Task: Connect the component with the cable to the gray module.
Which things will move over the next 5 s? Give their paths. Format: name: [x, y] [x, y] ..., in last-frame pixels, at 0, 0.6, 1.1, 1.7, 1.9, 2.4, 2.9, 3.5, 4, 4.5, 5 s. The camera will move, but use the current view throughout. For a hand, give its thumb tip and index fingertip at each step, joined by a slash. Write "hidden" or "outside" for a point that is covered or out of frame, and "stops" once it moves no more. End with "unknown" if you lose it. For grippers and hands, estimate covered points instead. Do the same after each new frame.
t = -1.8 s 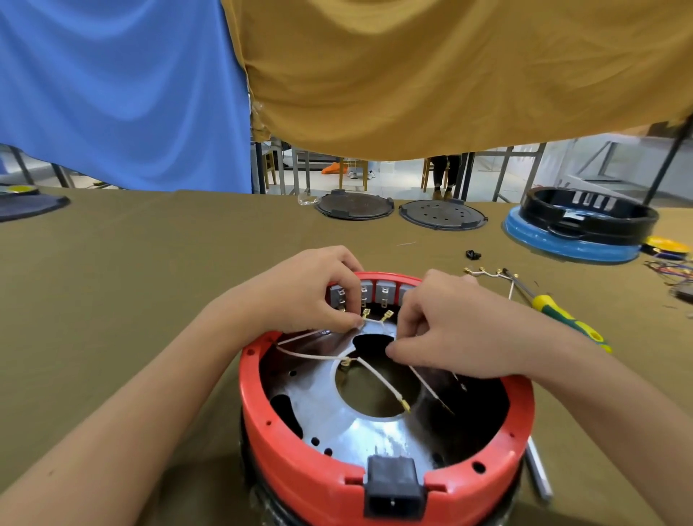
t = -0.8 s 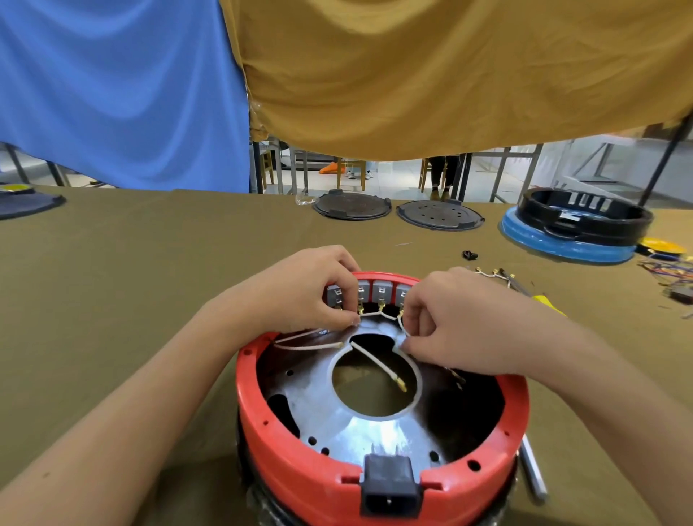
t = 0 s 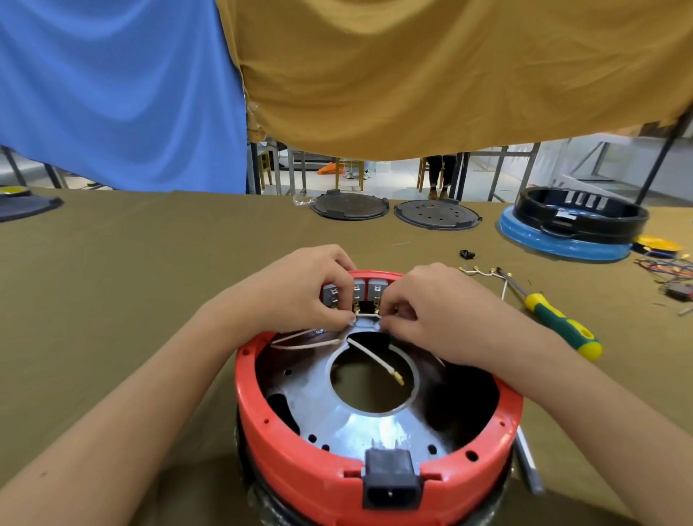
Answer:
left hand: [354, 318]/[345, 321] [352, 318]/[343, 319] [359, 315]/[348, 312] [362, 309]/[364, 276] [358, 315]/[369, 267] [344, 311]/[360, 271] [346, 314]/[365, 271] [364, 319]/[363, 317] stops
right hand: [373, 315]/[377, 319] [373, 314]/[378, 316] [369, 316]/[379, 314] [368, 317]/[380, 315] [368, 314]/[379, 314] [364, 314]/[376, 315] [367, 315]/[370, 317] [367, 317]/[368, 317] [371, 318]/[365, 318] [367, 321]/[365, 311] [376, 310]/[359, 308]

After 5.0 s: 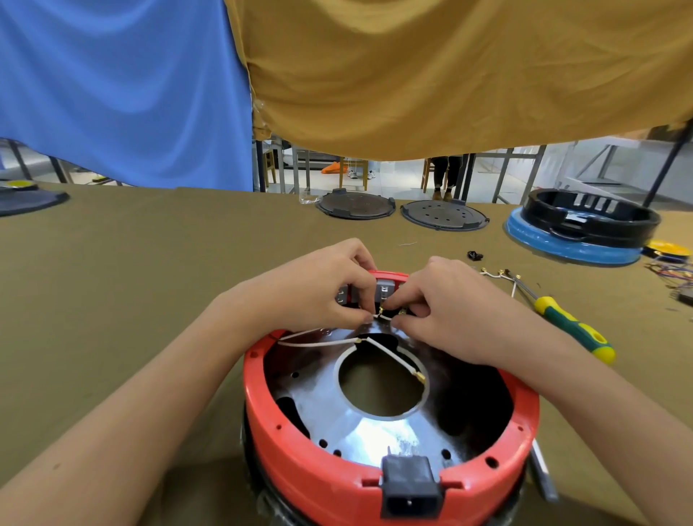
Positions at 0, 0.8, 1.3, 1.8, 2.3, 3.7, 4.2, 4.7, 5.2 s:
white wire harness with multiple brass terminals: [376, 317] [376, 319] [376, 317] [385, 318] [388, 314] [398, 320] stops
left hand: [375, 320]/[371, 319] [374, 323]/[373, 321] [374, 320]/[372, 320] [386, 315]/[393, 274] [386, 314]/[398, 271] [396, 320]/[390, 321] stops
right hand: [386, 310]/[368, 308] [379, 315]/[373, 310] [386, 306]/[377, 311] [382, 314]/[397, 316] [390, 313]/[399, 316] [406, 314]/[397, 274] [404, 311]/[397, 273] [404, 305]/[398, 270] [408, 294]/[395, 276]

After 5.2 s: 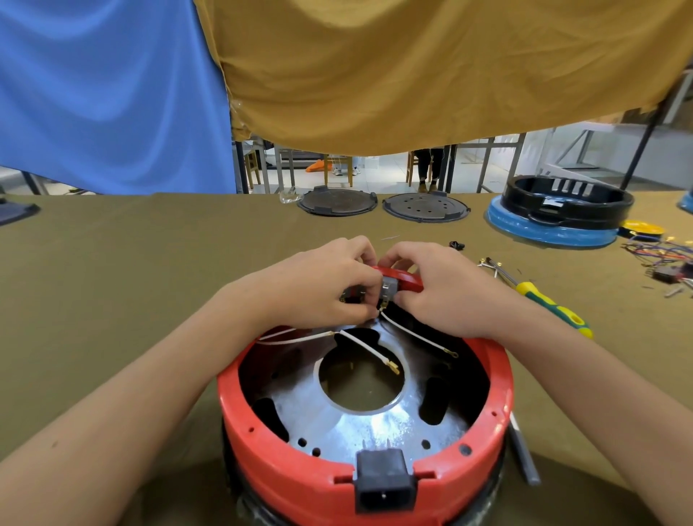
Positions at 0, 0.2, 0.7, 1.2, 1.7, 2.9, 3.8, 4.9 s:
white wire harness with multiple brass terminals: [381, 312] [381, 313] [338, 333] [337, 335] [362, 309] [353, 308] [356, 306] [368, 313]
left hand: [380, 313]/[371, 312] [381, 312]/[370, 309] [380, 311]/[370, 309] [373, 312]/[371, 305] [357, 308]/[371, 272] [330, 315]/[350, 279] [308, 302]/[348, 278] [279, 306]/[296, 294]
right hand: [387, 288]/[374, 271] [390, 289]/[374, 271] [374, 314]/[373, 270] [369, 309]/[377, 269] [360, 310]/[377, 272] [358, 312]/[378, 273] [365, 302]/[381, 271] [378, 285]/[372, 270]

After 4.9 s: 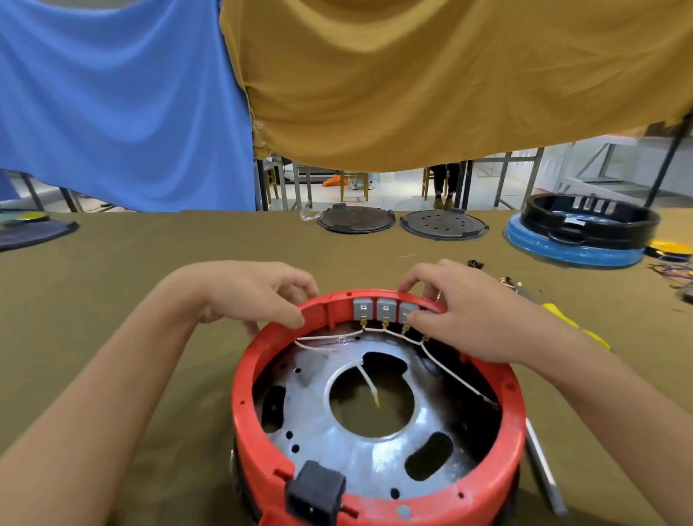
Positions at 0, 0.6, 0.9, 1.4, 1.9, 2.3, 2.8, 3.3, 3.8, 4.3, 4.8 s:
red round housing with gray modules: [379, 414] [386, 393] [388, 389] [391, 386] [398, 379] [398, 376] [400, 383] [410, 387] stops
white wire harness with multiple brass terminals: [390, 333] [402, 317] [400, 316] [401, 316] [399, 307] [469, 364] [462, 371] [475, 388] stops
left hand: [303, 324]/[320, 313] [319, 304]/[339, 297] [324, 301]/[345, 295] [330, 300]/[351, 291] [340, 296]/[350, 278] [312, 307]/[325, 298] [331, 299]/[345, 288] [327, 297]/[357, 283] stops
right hand: [400, 306]/[394, 291] [406, 319]/[419, 285] [406, 311]/[425, 289] [400, 306]/[427, 287] [369, 337]/[335, 322] [343, 330]/[355, 339] [338, 299]/[333, 306] [336, 324]/[335, 334] [332, 319]/[337, 331] [330, 321]/[338, 332] [326, 317]/[335, 329]

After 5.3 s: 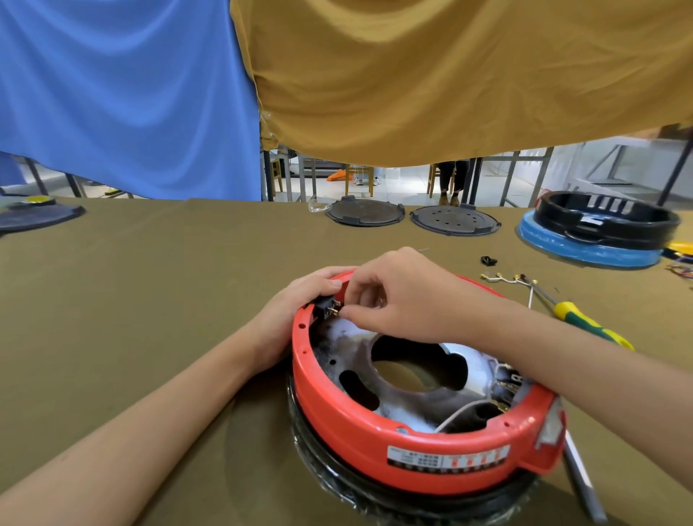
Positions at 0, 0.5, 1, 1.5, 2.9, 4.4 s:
red round housing with gray modules: [426, 381] [421, 381] [423, 382] [402, 366] [446, 383] [446, 383]
white wire harness with multiple brass terminals: [492, 382] [484, 393] [492, 384] [476, 344] [521, 351] [521, 351]
left hand: [342, 282]/[372, 272] [342, 286]/[371, 273] [337, 292]/[367, 273] [322, 285]/[345, 263] [312, 295]/[340, 275] [394, 254]/[393, 235]
right hand: [345, 309]/[349, 318] [344, 307]/[353, 319] [351, 310]/[355, 319] [409, 258]/[399, 255] [513, 295]/[511, 287] [483, 263]/[481, 243]

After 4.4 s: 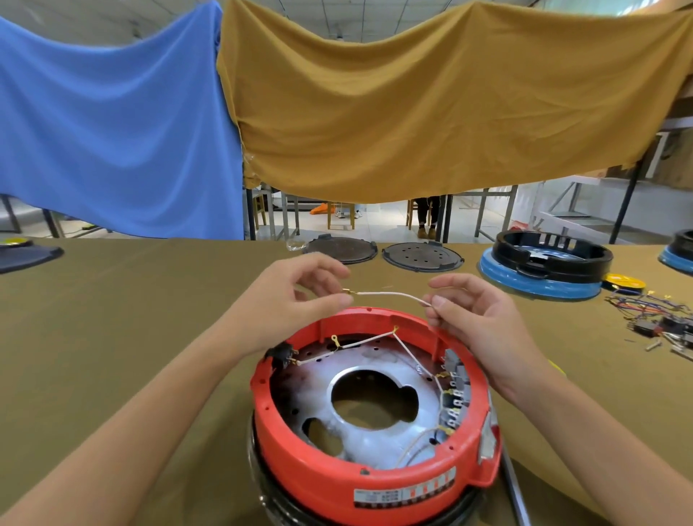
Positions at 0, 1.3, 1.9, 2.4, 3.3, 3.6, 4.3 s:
red round housing with gray modules: [375, 414] [375, 414] [368, 419] [365, 414] [345, 404] [352, 396] [361, 419]
white wire harness with multiple brass terminals: [436, 381] [436, 381] [436, 399] [429, 378] [395, 351] [361, 333] [350, 346]
short white wire with brass ends: [390, 294] [381, 366] [405, 341] [421, 303] [433, 335] [410, 334] [403, 350]
left hand: [351, 298]/[351, 282] [349, 303]/[350, 292] [316, 317]/[328, 299] [299, 320]/[316, 302] [282, 323]/[293, 305] [273, 340]/[289, 316] [301, 321]/[316, 306]
right hand: [431, 303]/[429, 286] [376, 340]/[366, 329] [389, 316]/[382, 308] [438, 277]/[438, 249] [422, 290]/[416, 271] [427, 280]/[424, 272] [399, 296]/[395, 283]

